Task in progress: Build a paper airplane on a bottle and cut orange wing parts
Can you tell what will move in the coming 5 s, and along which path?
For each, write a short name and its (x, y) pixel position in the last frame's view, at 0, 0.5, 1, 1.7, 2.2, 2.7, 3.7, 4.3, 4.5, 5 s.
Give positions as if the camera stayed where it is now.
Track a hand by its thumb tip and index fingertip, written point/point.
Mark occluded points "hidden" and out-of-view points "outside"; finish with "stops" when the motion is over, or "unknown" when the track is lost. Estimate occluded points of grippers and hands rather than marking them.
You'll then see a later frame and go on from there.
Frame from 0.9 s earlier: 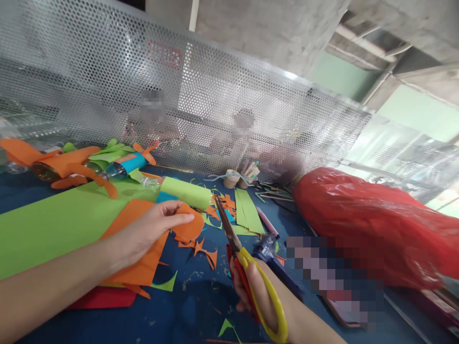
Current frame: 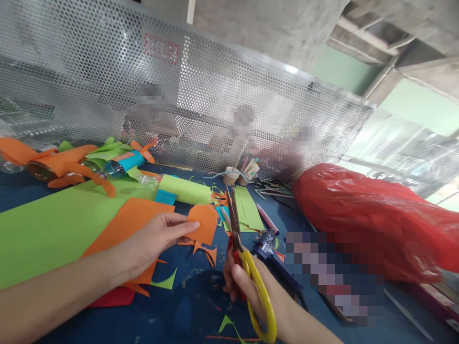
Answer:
yellow and red handled scissors: (243, 258) (245, 263) (242, 260) (230, 264) (231, 272) (227, 276) stops
wide rounded orange paper piece: (202, 223) (203, 267) (207, 266) (177, 210) (195, 229) (210, 266) (203, 276) (201, 281) (193, 291) (186, 290)
narrow orange paper wing piece: (181, 235) (181, 235) (181, 235) (181, 235) (181, 235) (181, 235) (187, 225) (185, 246) (183, 257) (182, 255)
left hand: (203, 224)/(201, 230) (213, 274)/(212, 263) (206, 249)/(205, 245) (180, 211)/(178, 197) (201, 235)/(197, 230) (195, 217)/(193, 235) (181, 232)/(181, 239) (176, 256)/(177, 264) (171, 266)/(175, 274) (177, 263)/(176, 267)
right hand: (227, 265)/(230, 275) (215, 269)/(231, 263) (217, 265)/(229, 261) (231, 268)/(241, 274) (225, 263)/(228, 248) (222, 261)/(226, 262) (219, 269)/(209, 271) (217, 273)/(204, 275) (210, 281)/(197, 282) (201, 283)/(188, 282)

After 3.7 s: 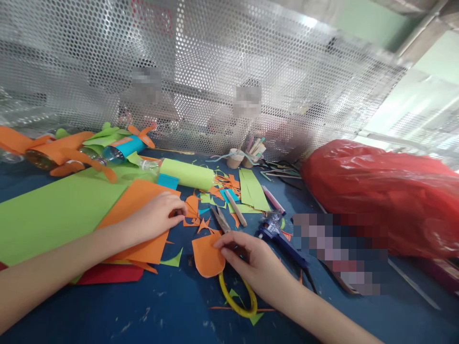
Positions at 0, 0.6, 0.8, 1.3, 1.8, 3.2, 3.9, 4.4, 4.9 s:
wide rounded orange paper piece: (209, 255) (207, 260) (199, 268) (192, 267) (191, 268) (204, 242) (207, 211) (197, 201) (196, 199)
narrow orange paper wing piece: (191, 207) (189, 227) (187, 237) stops
left hand: (185, 214)/(186, 221) (181, 237)/(183, 244) (176, 246)/(181, 254) (182, 244)/(182, 247) (180, 247)/(181, 247) (204, 225)/(202, 226) (205, 211)/(202, 214) (197, 199)/(194, 201) (197, 199)/(192, 195)
right hand: (225, 248)/(215, 250) (223, 252)/(209, 255) (216, 260)/(203, 261) (207, 261)/(194, 261) (206, 262)/(193, 260) (219, 234)/(216, 237) (233, 242)/(245, 247) (238, 258)/(245, 254) (236, 245)/(248, 250)

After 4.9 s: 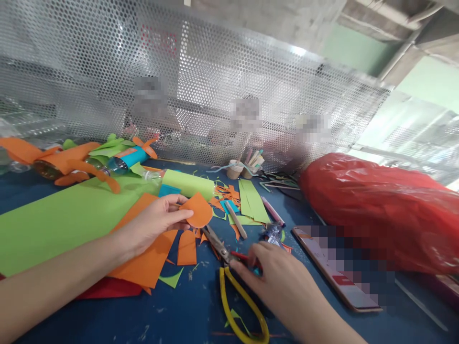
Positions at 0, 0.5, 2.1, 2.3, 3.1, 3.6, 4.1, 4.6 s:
yellow and red handled scissors: (235, 275) (235, 280) hidden (244, 263) (245, 263) (244, 260) (242, 260) (239, 262)
wide rounded orange paper piece: (197, 211) (203, 224) (204, 206) (206, 211) (209, 215) (206, 210) (203, 206) (201, 207)
left hand: (198, 210)/(193, 207) (202, 221)/(199, 219) (205, 208)/(200, 209) (210, 214)/(201, 213) (212, 220)/(198, 220) (207, 210)/(203, 212) (200, 201)/(195, 196) (198, 198)/(194, 195)
right hand: (236, 258)/(248, 263) (239, 236)/(233, 233) unknown

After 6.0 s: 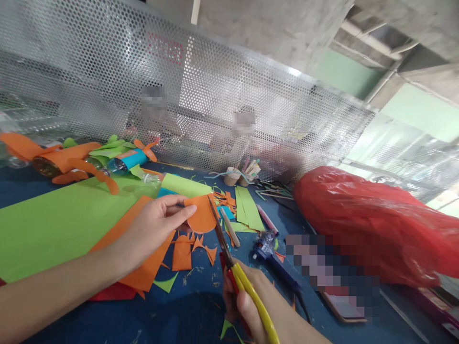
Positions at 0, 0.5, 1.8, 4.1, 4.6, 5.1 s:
wide rounded orange paper piece: (202, 214) (206, 222) (204, 221) (206, 217) (206, 217) (207, 224)
left hand: (199, 206)/(196, 207) (205, 216)/(201, 215) (202, 218)/(199, 214) (201, 213)/(200, 214) (201, 213)/(197, 215) (214, 228)/(210, 225)
right hand: (237, 291)/(232, 299) (240, 299)/(236, 301) (233, 285)/(232, 293) (242, 302)/(218, 287) (235, 302)/(216, 286) (240, 299)/(218, 284)

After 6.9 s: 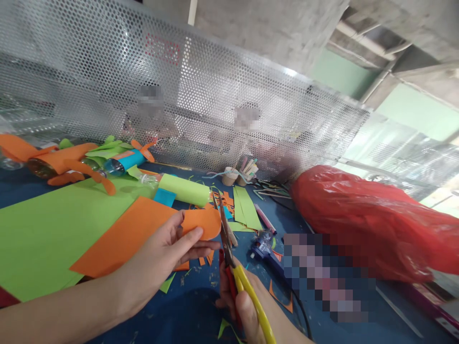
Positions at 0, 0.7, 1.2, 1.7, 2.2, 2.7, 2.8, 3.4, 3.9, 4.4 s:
wide rounded orange paper piece: (202, 224) (198, 217) (197, 214) (194, 208) (191, 206) (191, 205) (191, 206) (193, 212) (195, 216) (195, 216)
left hand: (210, 225)/(199, 230) (202, 216)/(190, 221) (198, 213)/(194, 215) (197, 206)/(192, 207) (196, 203)/(193, 206) (197, 205)/(193, 206) (198, 207)/(193, 208) (200, 213)/(202, 211) (203, 217)/(204, 217) (202, 217)/(202, 217)
right hand: (236, 295)/(220, 293) (235, 288)/(231, 291) (234, 282)/(231, 291) (233, 284)/(232, 290) (228, 288)/(231, 292) (226, 287)/(230, 293) (224, 289)/(228, 293) (229, 300)/(228, 294) (233, 303)/(230, 296) (233, 299)/(230, 293)

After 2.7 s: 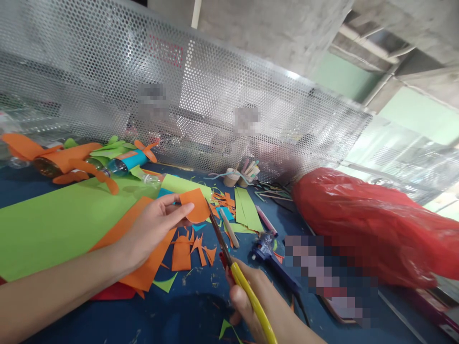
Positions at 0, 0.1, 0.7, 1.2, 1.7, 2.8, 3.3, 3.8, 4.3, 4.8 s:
wide rounded orange paper piece: (194, 205) (194, 206) (196, 212) (198, 216) (198, 216) (196, 225) stops
left hand: (200, 206)/(196, 207) (201, 207)/(196, 208) (203, 213)/(205, 212) (206, 217)/(207, 218) (204, 217)/(205, 217) (207, 222)/(212, 224) (207, 221)/(211, 225) (206, 221)/(208, 228) stops
right hand: (229, 287)/(231, 293) (227, 289)/(230, 294) (232, 299)/(230, 294) (235, 302)/(232, 296) (236, 298)/(231, 293) (233, 313)/(221, 295) (231, 305)/(230, 301) (229, 301)/(229, 299) (223, 294)/(229, 295) (223, 295)/(220, 294)

